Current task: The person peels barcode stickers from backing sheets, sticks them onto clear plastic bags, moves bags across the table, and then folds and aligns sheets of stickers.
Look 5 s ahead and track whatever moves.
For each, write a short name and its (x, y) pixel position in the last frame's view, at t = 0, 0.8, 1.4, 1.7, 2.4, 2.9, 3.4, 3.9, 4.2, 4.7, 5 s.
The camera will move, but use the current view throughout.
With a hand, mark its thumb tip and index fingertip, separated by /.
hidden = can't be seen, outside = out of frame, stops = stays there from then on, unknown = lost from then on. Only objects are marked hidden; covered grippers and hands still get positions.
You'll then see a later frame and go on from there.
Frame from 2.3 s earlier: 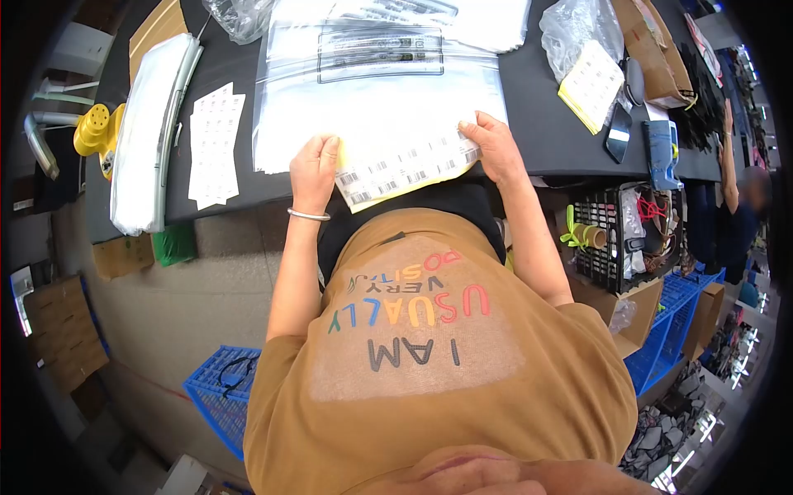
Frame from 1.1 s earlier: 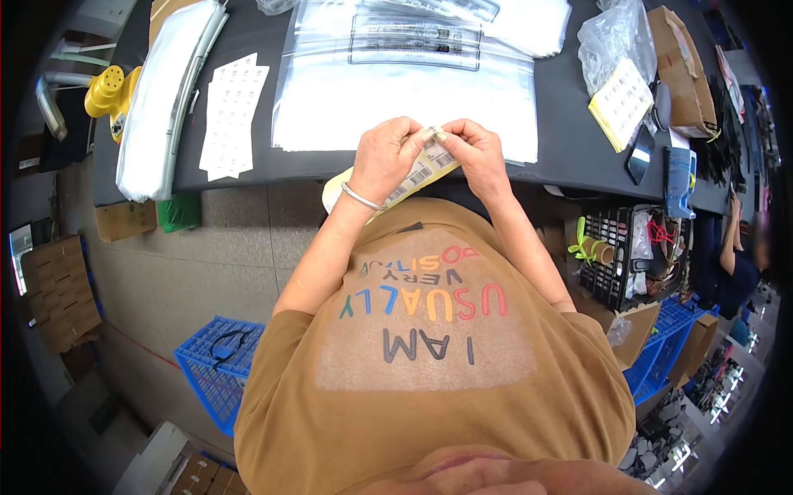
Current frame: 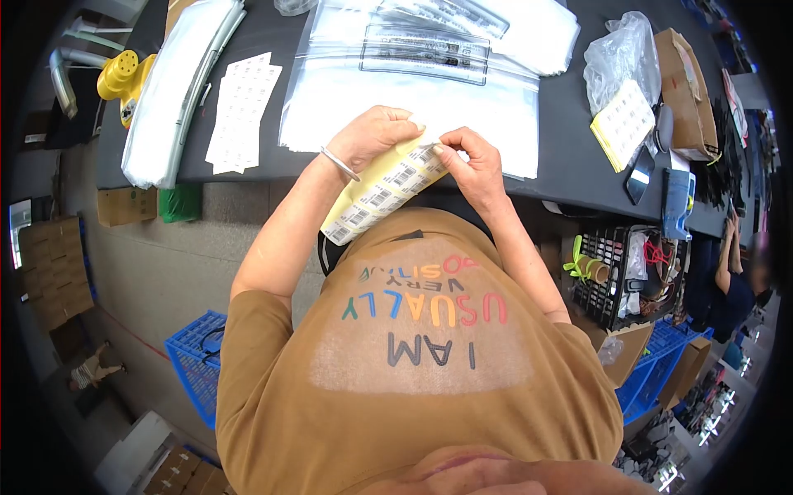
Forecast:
yellow-backed barcode sticker sheet: (384, 186) (379, 201) (381, 202) (379, 203) (382, 205) (383, 210) (385, 210) (386, 210) (385, 209) (389, 212) (391, 216)
left hand: (425, 130)/(428, 141) (426, 139)/(406, 157) (424, 142)/(412, 160) (425, 143)/(415, 160) (429, 136)/(430, 156) (430, 141)/(428, 162) (434, 140)/(432, 166) (430, 141)/(435, 159) (432, 141)/(435, 158) (435, 141)/(439, 156) (438, 147)/(440, 160)
right hand: (439, 153)/(439, 144) (436, 158)/(441, 154) (437, 163)/(444, 154) (437, 160)/(442, 150) (439, 159)/(445, 148) (443, 162)/(450, 157) (446, 165)/(451, 163) (445, 165)/(452, 147) (446, 166)/(449, 156) stops

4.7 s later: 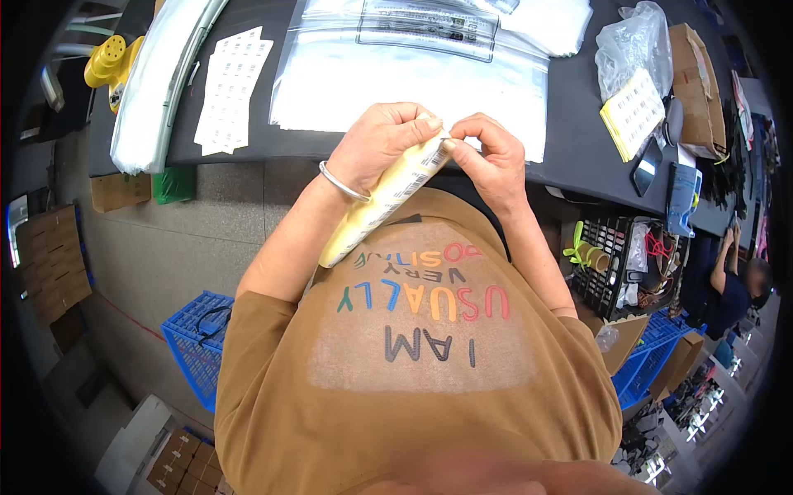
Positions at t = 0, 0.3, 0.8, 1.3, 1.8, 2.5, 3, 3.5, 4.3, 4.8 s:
yellow-backed barcode sticker sheet: (387, 197) (388, 201) (388, 194) (385, 191) (384, 195) (384, 195) (381, 197) (381, 197) (394, 184) (391, 178)
left hand: (439, 121)/(442, 137) (442, 127)/(443, 141) (437, 118)/(440, 117) (440, 124)/(443, 96) (437, 118)/(441, 97) (434, 115)/(441, 98) (434, 116)/(441, 98) (428, 111)/(431, 95) (434, 147)/(432, 128) (419, 129)/(423, 128)
right hand: (453, 146)/(453, 142) (451, 146)/(455, 142) (453, 141)/(459, 135) (451, 140)/(456, 133) (449, 145)/(455, 142) (449, 144)/(453, 138) (447, 144)/(452, 143) (452, 151)/(455, 146) (463, 133)/(462, 133) (451, 130)/(459, 118)

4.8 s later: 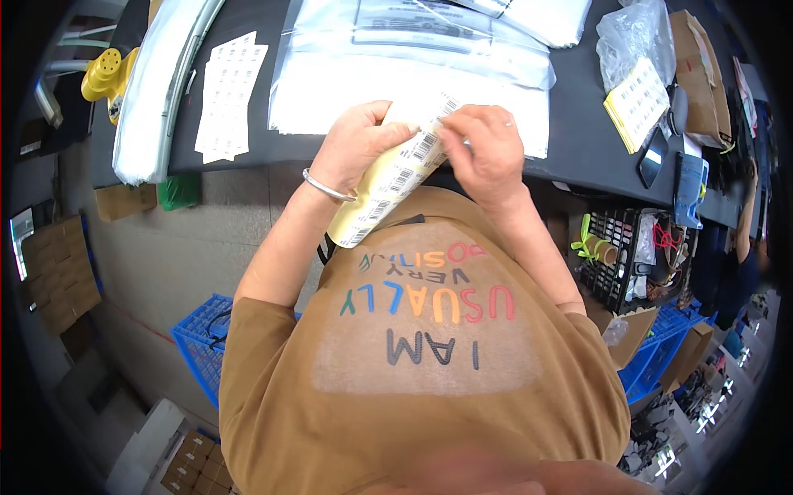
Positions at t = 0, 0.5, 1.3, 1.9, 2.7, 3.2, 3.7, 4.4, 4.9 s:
yellow-backed barcode sticker sheet: (392, 181) (384, 192) (353, 226) (389, 198) (425, 159) (419, 67) (421, 68) (424, 70) (418, 58)
small white barcode sticker: hidden hidden (476, 107) (466, 138) (519, 22) (507, 63) (503, 65) (499, 58) (505, 56)
clear plastic bag with black print: (415, 49) (415, 49) (415, 49) (415, 49) (425, 22) (408, 11) (401, 12) (392, 13) outside
left hand: (418, 130)/(422, 129) (417, 137)/(413, 126) (385, 139)/(417, 95) (419, 161)/(454, 129) (464, 120)/(466, 109) (450, 32)/(451, 16) unknown
right hand: (451, 130)/(458, 117) (434, 126)/(435, 117) (491, 107)/(481, 105) (478, 139)/(479, 138) (524, 23)/(517, 20) (512, 63)/(516, 66) (506, 60)/(511, 65) (489, 61)/(513, 60) (523, 60)/(526, 56)

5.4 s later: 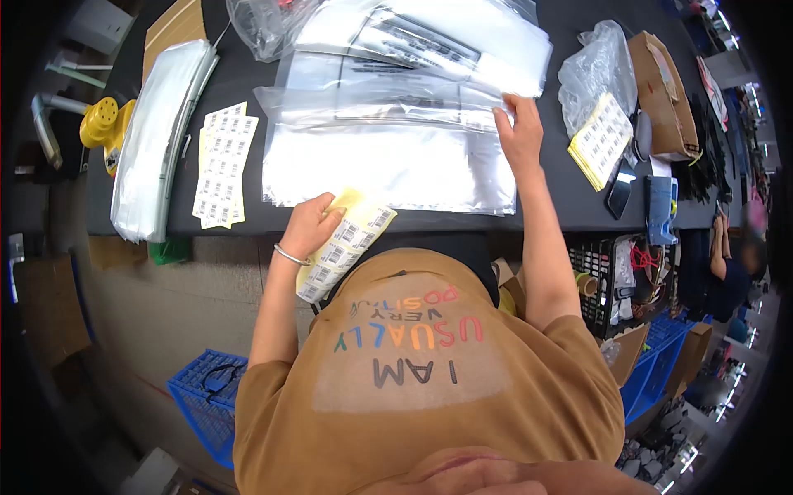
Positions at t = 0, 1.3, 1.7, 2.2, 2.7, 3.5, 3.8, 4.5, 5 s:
yellow-backed barcode sticker sheet: (346, 244) (351, 220) (346, 232) (396, 228) (398, 235) (387, 226) (388, 230) (390, 241) (382, 247)
clear plastic bag with black print: (390, 105) (394, 32) (439, 66) stops
left hand: (342, 212)/(335, 210) (339, 205)/(337, 205) (339, 198)/(335, 202) (402, 206)/(392, 185) (402, 230)/(398, 209) (394, 214)/(394, 201) (406, 208)/(405, 207) (412, 205)/(403, 214) (394, 204)/(386, 214)
right hand: (495, 113)/(504, 99) (416, 36)/(421, 13) (399, 131)/(398, 101) (442, 198)/(439, 199) (450, 186)/(441, 193) (442, 179)/(439, 193) (443, 192)/(447, 178) (424, 209)/(431, 208) (420, 228)/(425, 224)

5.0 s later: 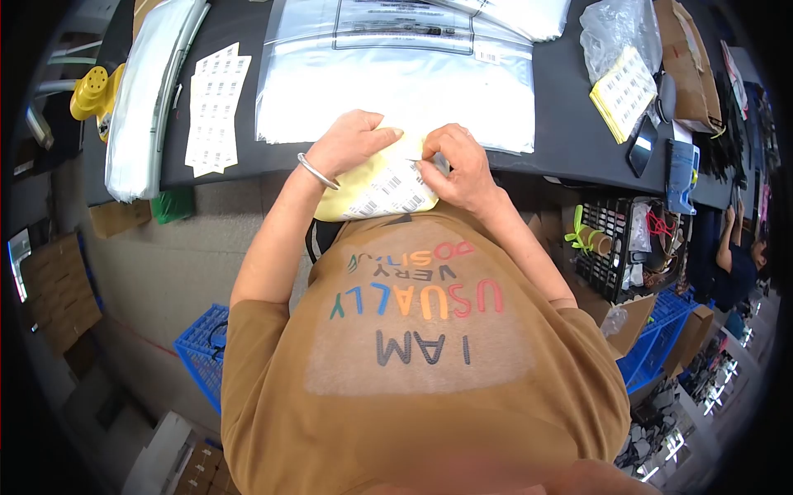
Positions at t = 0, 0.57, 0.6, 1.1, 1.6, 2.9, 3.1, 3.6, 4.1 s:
yellow-backed barcode sticker sheet: (384, 183) (382, 178) (382, 176) (397, 177) (408, 178) (386, 148) (379, 162) (367, 174) (381, 176)
left hand: (399, 136)/(390, 147) (377, 145)/(386, 150) (378, 144)/(387, 149) (393, 147)/(400, 153) (420, 148)/(428, 145) (398, 101)/(400, 114) (403, 110)/(393, 122) (366, 128)/(359, 135) (377, 127)/(361, 133)
right hand: (428, 161)/(433, 157) (465, 107)/(470, 99) (465, 105)/(469, 99) (461, 112)/(467, 107) (476, 74)/(479, 91) (433, 124)/(428, 102) (437, 149)/(428, 119) (442, 148)/(442, 145) (527, 97)/(526, 102)

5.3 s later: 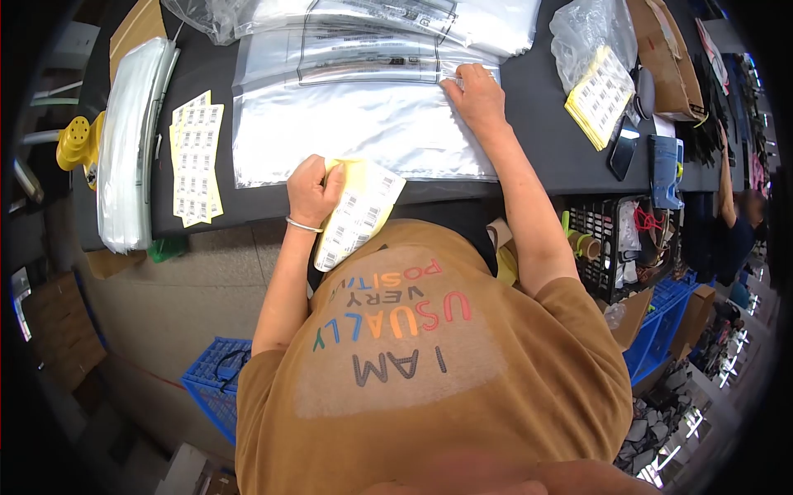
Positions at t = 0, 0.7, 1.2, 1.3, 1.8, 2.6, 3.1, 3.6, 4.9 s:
yellow-backed barcode sticker sheet: (358, 210) (362, 204) (370, 229) (368, 233) (359, 229) (365, 205) (382, 176) (424, 173) (411, 181)
clear plastic bag with black print: (369, 99) (369, 99) (369, 99) (369, 99) (358, 102) (350, 98) (346, 95) (393, 77) (364, 26)
left hand: (343, 166)/(331, 177) (336, 172)/(324, 182) (361, 206)/(349, 210) (360, 205)/(350, 208) (356, 201)/(343, 203) (351, 184)/(347, 170) (370, 169)/(365, 159) (411, 175)/(401, 169) (393, 181)/(388, 172)
right hand: (447, 83)/(461, 78) (434, 113)/(437, 101) (413, 128)/(419, 125) (412, 138)/(417, 134) (429, 103)/(436, 108) (436, 47)/(430, 54) (399, 36)/(405, 44) (440, 3)/(446, 10) (376, 45)/(357, 31)

